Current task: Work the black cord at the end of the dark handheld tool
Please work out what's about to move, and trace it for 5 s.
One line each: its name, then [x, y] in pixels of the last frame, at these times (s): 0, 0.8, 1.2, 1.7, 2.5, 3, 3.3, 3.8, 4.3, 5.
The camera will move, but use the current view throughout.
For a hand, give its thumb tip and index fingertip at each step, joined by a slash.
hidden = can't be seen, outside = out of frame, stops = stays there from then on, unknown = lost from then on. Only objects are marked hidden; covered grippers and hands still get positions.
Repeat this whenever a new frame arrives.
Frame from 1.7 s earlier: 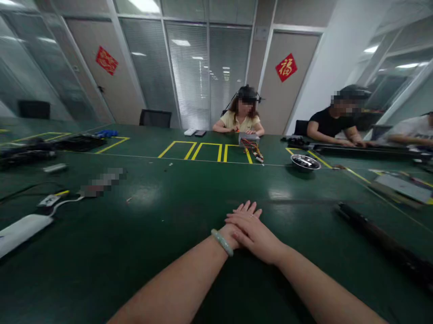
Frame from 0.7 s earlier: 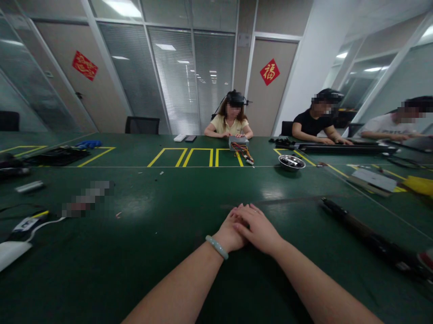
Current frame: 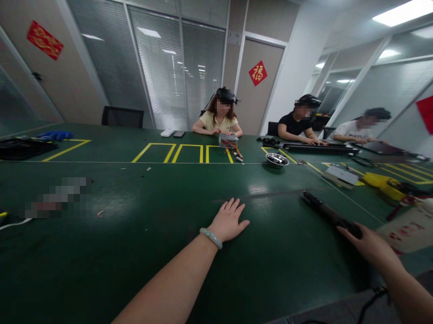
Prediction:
dark electric screwdriver: [334, 217] [237, 215] [210, 212] [211, 212] [214, 210] stops
black cord with connector: hidden hidden hidden [298, 264] [279, 257] [269, 248] stops
left hand: [251, 221]/[247, 205] [253, 211]/[257, 200] [241, 200]/[244, 195] [246, 212]/[248, 208] [245, 218]/[246, 213] stops
right hand: [340, 228]/[348, 225] [250, 227]/[251, 214] [228, 217]/[224, 205] [278, 241]/[282, 238] [258, 235]/[260, 233] [253, 212]/[253, 214] [254, 217]/[255, 218] stops

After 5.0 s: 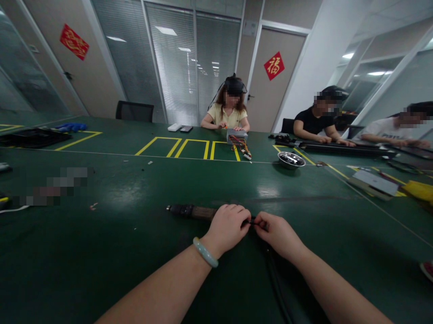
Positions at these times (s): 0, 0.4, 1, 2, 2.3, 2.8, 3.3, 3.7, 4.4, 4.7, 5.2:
left hand: [249, 225]/[249, 223] [250, 225]/[250, 224] [248, 225]/[249, 223] [249, 226]/[248, 223] [249, 225]/[249, 224] [247, 222]/[250, 220] [247, 222]/[252, 219] [248, 222]/[250, 220] [248, 222]/[251, 220] [248, 222]/[252, 214] [248, 222]/[250, 220]

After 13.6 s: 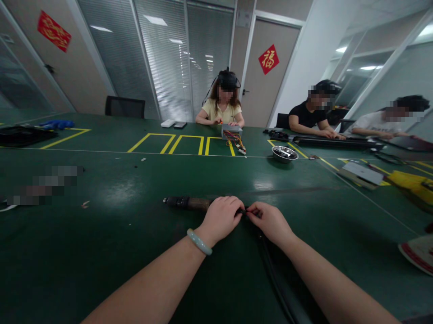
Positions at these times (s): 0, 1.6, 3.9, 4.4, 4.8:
dark electric screwdriver: [204, 204] [207, 206] [368, 233] stops

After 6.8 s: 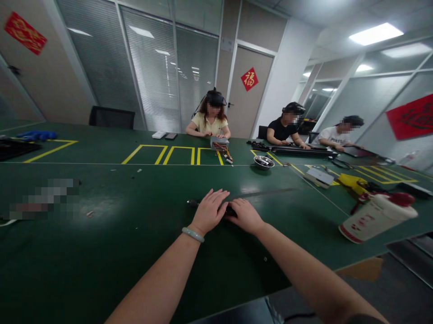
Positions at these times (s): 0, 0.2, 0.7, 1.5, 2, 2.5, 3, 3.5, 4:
dark electric screwdriver: [218, 208] [203, 202] [204, 204] [204, 204] [202, 206] [203, 205] [200, 212] stops
black cord with connector: [273, 272] [273, 272] [273, 272] [264, 251] [247, 239] [251, 237] [255, 245] [255, 250] [255, 250]
left hand: [226, 204]/[231, 194] [225, 202]/[229, 194] [224, 201]/[225, 193] [228, 214]/[228, 201] [226, 210]/[225, 198] [231, 211]/[233, 200] [230, 213]/[233, 203] [231, 215]/[234, 210] [233, 216]/[235, 212]
right hand: [228, 218]/[226, 205] [220, 210]/[216, 198] [224, 218]/[220, 198] [244, 227]/[245, 227] [234, 210]/[236, 211] [237, 210]/[237, 212] [235, 215]/[237, 216] [234, 223]/[236, 223] [237, 224]/[238, 223]

